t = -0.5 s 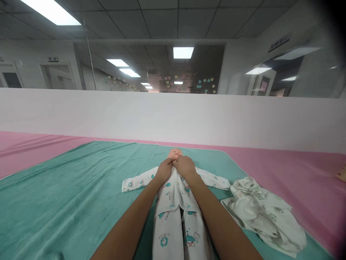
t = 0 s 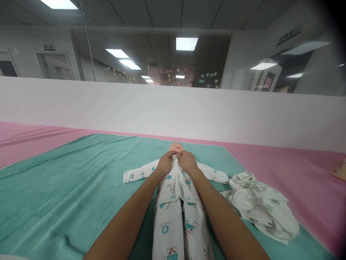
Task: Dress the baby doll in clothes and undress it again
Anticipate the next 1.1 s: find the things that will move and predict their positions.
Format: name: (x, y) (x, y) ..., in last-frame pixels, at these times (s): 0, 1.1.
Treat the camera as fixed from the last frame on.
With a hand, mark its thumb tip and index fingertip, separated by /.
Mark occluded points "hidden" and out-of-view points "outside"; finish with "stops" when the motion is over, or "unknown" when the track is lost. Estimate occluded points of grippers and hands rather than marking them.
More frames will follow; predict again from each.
left hand: (172, 156)/(179, 153) (164, 219)/(171, 200)

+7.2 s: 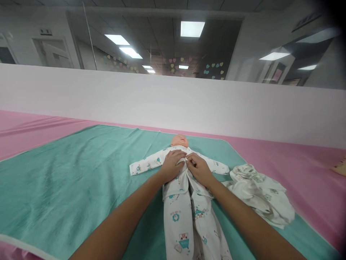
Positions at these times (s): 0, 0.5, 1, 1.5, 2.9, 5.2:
left hand: (183, 162)/(189, 157) (184, 164)/(185, 158) (181, 162)/(187, 160) (179, 163)/(185, 164) (181, 167)/(187, 170) (168, 162)/(171, 162)
right hand: (188, 161)/(188, 165) (188, 163)/(190, 165) (188, 161)/(189, 161) (191, 158)/(193, 158) (191, 170)/(192, 175) unknown

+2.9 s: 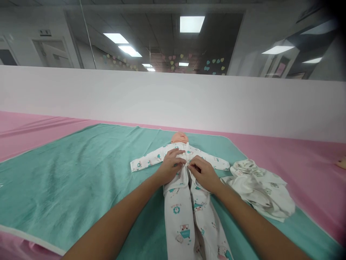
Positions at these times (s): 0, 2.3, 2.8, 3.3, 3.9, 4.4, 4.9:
left hand: (180, 163)/(187, 165) (168, 158)/(171, 158) (167, 158)/(171, 158) (172, 156)/(174, 154) (186, 166)/(182, 163) (153, 152)/(153, 150) (137, 155)/(141, 149)

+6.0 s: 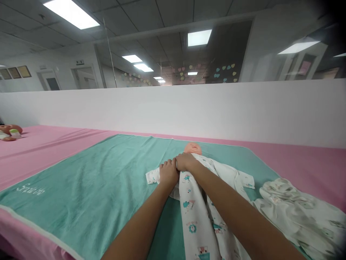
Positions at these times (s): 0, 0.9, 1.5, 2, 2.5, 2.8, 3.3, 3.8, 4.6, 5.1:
baby doll: (195, 165) (202, 167) (204, 168) (200, 167) (200, 168) (200, 168) (199, 165) (199, 165) (199, 164) (193, 165)
white baby shirt with teal print: (205, 175) (184, 183) (183, 182) (218, 176) (218, 178) (218, 178) (223, 183) (216, 186) (228, 186) (226, 180)
left hand: (176, 167)/(176, 159) (163, 167)/(166, 162) (166, 165)/(164, 159) (160, 156)/(164, 155) (174, 166)/(168, 167) (172, 165)/(167, 167) (166, 166)/(165, 166) (164, 166)/(163, 169) (222, 169)/(218, 160) (209, 171)/(211, 162)
right hand: (179, 167)/(177, 163) (192, 159)/(183, 154) (193, 158)/(185, 151) (181, 164)/(179, 159) (183, 165)/(182, 159) (182, 168)/(181, 160) (177, 181)/(171, 176) (220, 170)/(214, 163) (231, 168)/(237, 170) (250, 168)/(243, 165)

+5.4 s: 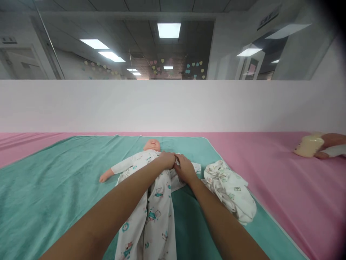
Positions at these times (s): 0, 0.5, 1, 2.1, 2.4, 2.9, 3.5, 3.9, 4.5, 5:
baby doll: (151, 160) (150, 160) (141, 159) (141, 161) (144, 158) (155, 151) stops
white baby shirt with teal print: (178, 177) (175, 174) (173, 177) (169, 177) (172, 173) stops
white baby pants with teal print: (149, 215) (149, 215) (149, 215) (149, 215) (146, 203) (153, 190) (154, 186) stops
left hand: (173, 165)/(175, 161) (168, 165)/(170, 161) (157, 158)/(161, 156) (126, 180)/(129, 174) (139, 169)/(137, 162) (149, 152)/(146, 148) (149, 151)/(146, 147) (145, 152)/(146, 151) stops
right hand: (176, 162)/(175, 156) (179, 164)/(179, 159) (183, 163)/(183, 161) (174, 163)/(178, 169) (165, 165)/(163, 170) (168, 157)/(170, 156) (164, 150)/(167, 146) (172, 124)/(159, 116) unknown

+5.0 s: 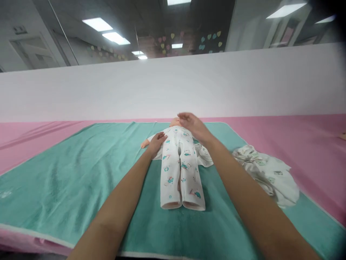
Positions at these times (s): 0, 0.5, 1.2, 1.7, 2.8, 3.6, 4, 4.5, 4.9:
white baby pants with teal print: (180, 168) (181, 170) (181, 176) (182, 179) (181, 171) (181, 175) (180, 173) (180, 179) (179, 183)
left hand: (167, 136)/(166, 133) (171, 143)/(170, 134) (174, 157)/(166, 145) (168, 168)/(168, 151) (170, 168)/(167, 152) (172, 178)/(173, 163) (171, 174)/(168, 172) (176, 205)/(167, 167) (178, 196)/(168, 188)
right hand: (184, 121)/(180, 115) (184, 137)/(187, 130) (186, 153)/(190, 148) (189, 155)/(191, 151) unknown

